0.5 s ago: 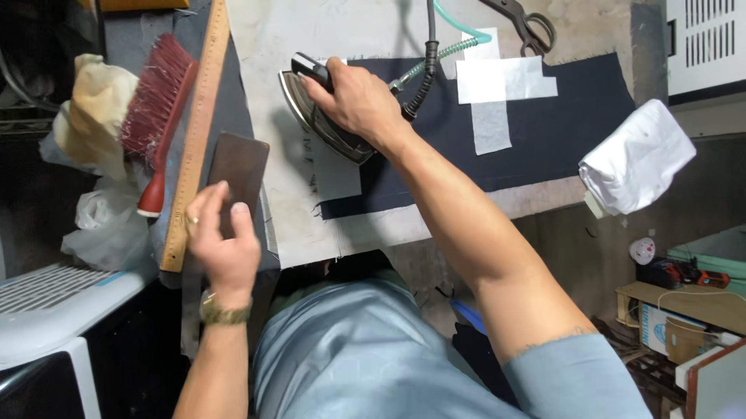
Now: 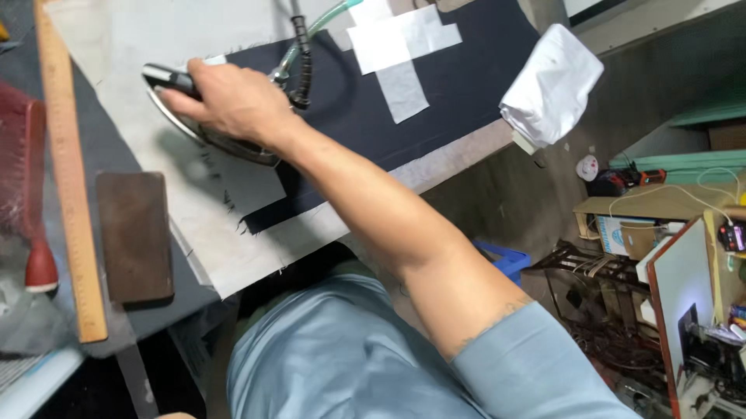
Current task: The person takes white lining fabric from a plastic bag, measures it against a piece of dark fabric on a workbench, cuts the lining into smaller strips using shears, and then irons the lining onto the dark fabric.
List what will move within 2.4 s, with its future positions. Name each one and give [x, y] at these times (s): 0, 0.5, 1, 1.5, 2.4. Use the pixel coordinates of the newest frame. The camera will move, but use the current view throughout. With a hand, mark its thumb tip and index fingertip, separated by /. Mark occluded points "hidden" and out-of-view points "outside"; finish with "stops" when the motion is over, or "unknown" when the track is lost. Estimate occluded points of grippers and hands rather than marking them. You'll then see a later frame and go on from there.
steam iron with black handle: [212, 116] [223, 120] [211, 77] [250, 167] [210, 92]
right hand: [161, 95]/[204, 96] [178, 98]/[213, 98] [164, 50]/[199, 48] [206, 158]/[242, 149] [165, 56]/[219, 60]

